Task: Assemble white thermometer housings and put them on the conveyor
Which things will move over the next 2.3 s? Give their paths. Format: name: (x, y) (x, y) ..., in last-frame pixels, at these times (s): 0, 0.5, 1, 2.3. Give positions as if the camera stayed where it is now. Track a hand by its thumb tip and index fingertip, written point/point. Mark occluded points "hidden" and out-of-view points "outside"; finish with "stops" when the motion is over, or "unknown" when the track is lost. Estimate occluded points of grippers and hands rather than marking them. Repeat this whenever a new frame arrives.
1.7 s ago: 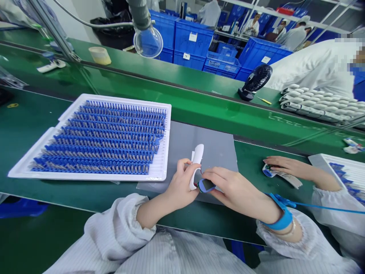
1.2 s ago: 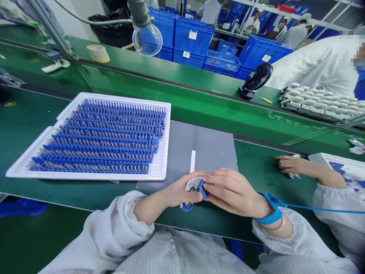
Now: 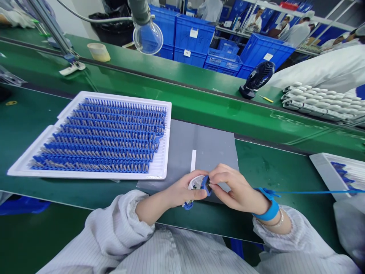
white thermometer housing with blue display: (197, 187) (199, 184) stops
left hand: (208, 194)/(210, 179) (202, 185)/(208, 172) (210, 201)/(205, 173) (209, 193)/(210, 177)
right hand: (214, 183)/(211, 186) (216, 186)/(212, 190) (213, 188)/(208, 188) (208, 191)/(201, 190)

